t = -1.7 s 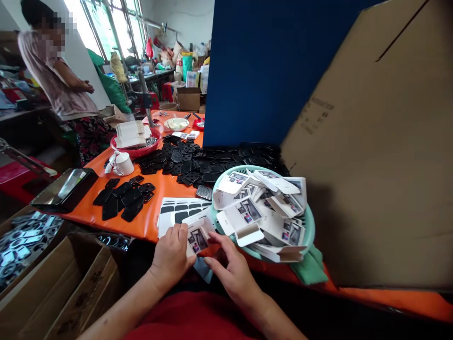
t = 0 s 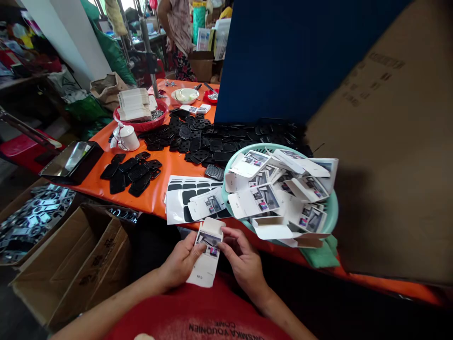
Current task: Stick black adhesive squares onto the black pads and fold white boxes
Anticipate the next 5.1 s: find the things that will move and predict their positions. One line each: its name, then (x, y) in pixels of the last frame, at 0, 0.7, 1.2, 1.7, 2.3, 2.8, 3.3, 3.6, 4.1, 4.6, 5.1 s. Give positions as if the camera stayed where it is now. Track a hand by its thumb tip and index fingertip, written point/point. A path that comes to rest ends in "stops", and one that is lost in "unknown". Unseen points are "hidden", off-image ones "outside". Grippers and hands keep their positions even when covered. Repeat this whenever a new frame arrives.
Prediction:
white printed box: (301, 241) (301, 241) (301, 241) (301, 241) (301, 241) (301, 241) (301, 241) (309, 228) (318, 191) (301, 176) (297, 187)
white printed box: (206, 254) (203, 261) (203, 265) (200, 270) (293, 209) (289, 170) (281, 135) stops
mint green plastic basket: (280, 195) (280, 195) (280, 195) (280, 195) (280, 195) (280, 195) (280, 195) (284, 198) (292, 172) (285, 156) (280, 166)
left hand: (206, 244)/(210, 243) (202, 236)/(201, 225) (205, 232)/(201, 235) (208, 241)/(204, 245) (187, 282)/(196, 244) unknown
right hand: (221, 242)/(221, 229) (214, 241)/(214, 231) (210, 238)/(212, 239) (213, 249)/(210, 245) (362, 201)/(369, 185) (349, 170)/(344, 154) (284, 254)/(296, 247) (289, 238)/(301, 234) (297, 206)/(316, 186) (286, 188)/(309, 168) (256, 218)/(249, 210)

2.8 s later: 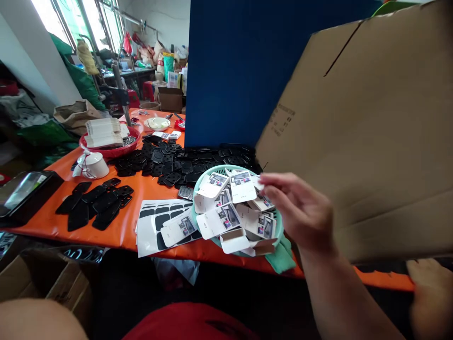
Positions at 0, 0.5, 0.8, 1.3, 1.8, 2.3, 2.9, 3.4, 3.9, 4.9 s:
white printed box: (262, 247) (262, 247) (260, 236) (260, 203) (251, 192) (247, 203) stops
white printed box: (243, 187) (233, 160) stops
white printed box: (179, 229) (179, 229) (179, 229) (179, 229) (179, 229) (183, 225) (184, 232) (187, 231) (186, 254) (187, 303)
mint green plastic basket: (238, 211) (238, 211) (241, 211) (243, 190) (237, 176) (234, 185) stops
right hand: (266, 188)/(261, 177) (246, 265)/(251, 255) (251, 249)/(254, 242) (252, 217)/(258, 200) (243, 202)/(254, 185) (222, 233)/(214, 227) (190, 230)/(192, 226) (190, 230)/(191, 233) (203, 236)/(201, 228) (200, 272)/(197, 274)

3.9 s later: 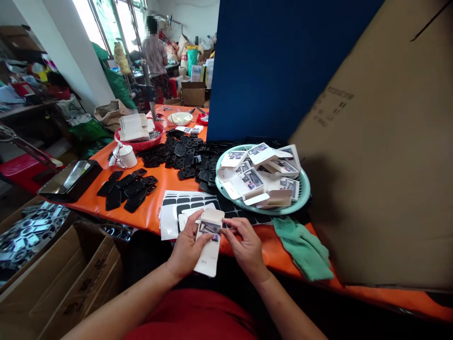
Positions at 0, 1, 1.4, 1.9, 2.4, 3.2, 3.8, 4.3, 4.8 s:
white printed box: (208, 244) (208, 289) (209, 288) (209, 288) (268, 221) (293, 177) stops
white printed box: (193, 216) (193, 216) (193, 216) (193, 216) (207, 219) (210, 223) (217, 238) (215, 269) (214, 290)
left hand: (210, 234)/(203, 212) (212, 255)/(210, 262) (217, 254)/(211, 257) (213, 265)/(209, 264) (212, 234)/(207, 213) (210, 232)/(207, 207) (218, 256)/(218, 226) (219, 258)/(213, 234) (218, 259)/(218, 253)
right hand: (225, 229)/(224, 221) (221, 263)/(218, 265) (221, 261)/(221, 262) (219, 276)/(216, 263) (295, 210)/(296, 204) (232, 237)/(225, 226) (217, 243)/(213, 239) (231, 246)/(230, 240) (226, 265)/(222, 260)

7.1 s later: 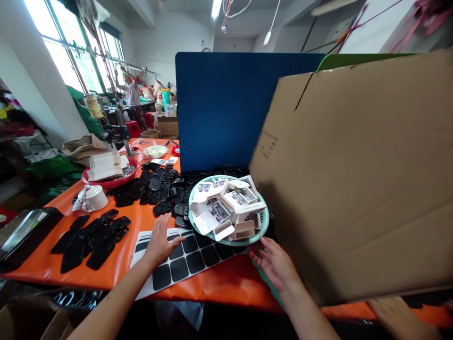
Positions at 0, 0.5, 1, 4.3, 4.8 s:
mint green plastic basket: (229, 211) (228, 210) (229, 206) outside hidden
left hand: (181, 235)/(171, 213) (178, 248)/(168, 226) (177, 247)/(169, 226) unknown
right hand: (257, 238)/(261, 238) (251, 228)/(256, 229) (258, 212)/(261, 215) (269, 37)/(277, 30) unknown

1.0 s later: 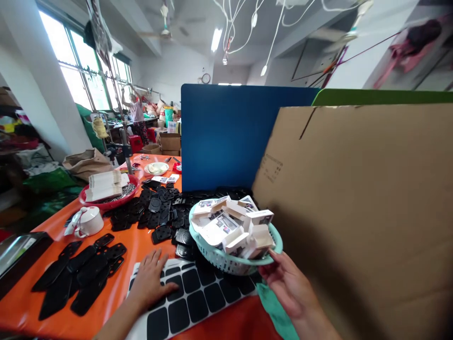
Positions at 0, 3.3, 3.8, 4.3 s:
mint green plastic basket: (235, 238) (299, 35) hidden hidden
right hand: (269, 250)/(272, 252) (270, 74)/(276, 68) unknown

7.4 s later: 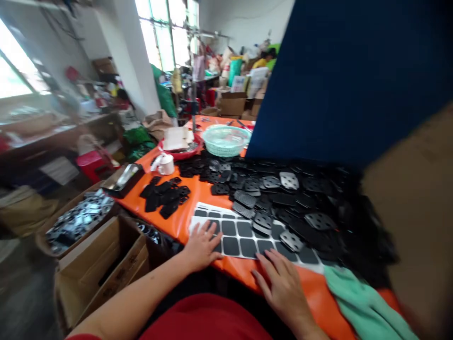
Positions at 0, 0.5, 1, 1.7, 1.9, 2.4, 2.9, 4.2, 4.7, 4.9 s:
sheet of black adhesive squares: (248, 239) (248, 239) (246, 241) (248, 243) (251, 241) (257, 246) (247, 242) stops
black adhesive square: (213, 244) (213, 244) (213, 244) (213, 244) (217, 245) (231, 245) (243, 243) (246, 251) (275, 264) (270, 260)
black pad with holes: hidden hidden hidden hidden hidden hidden hidden (177, 186) (232, 245) (238, 255)
left hand: (220, 256)/(219, 233) (206, 254)/(206, 233) (194, 247)/(189, 245) (206, 242)/(204, 241) (211, 239)/(208, 231) (223, 247)/(220, 234) (210, 243)/(206, 233) (182, 190)/(182, 184) (237, 242)/(232, 236) (246, 255)/(241, 248)
right hand: (253, 268)/(254, 254) (260, 280)/(250, 271) (223, 254)/(221, 236) (224, 258)/(221, 242) (227, 256)/(222, 241) (237, 250)/(222, 242) (242, 251)/(230, 241) (257, 254)/(258, 254) (288, 266)/(291, 269) (285, 266)/(286, 269)

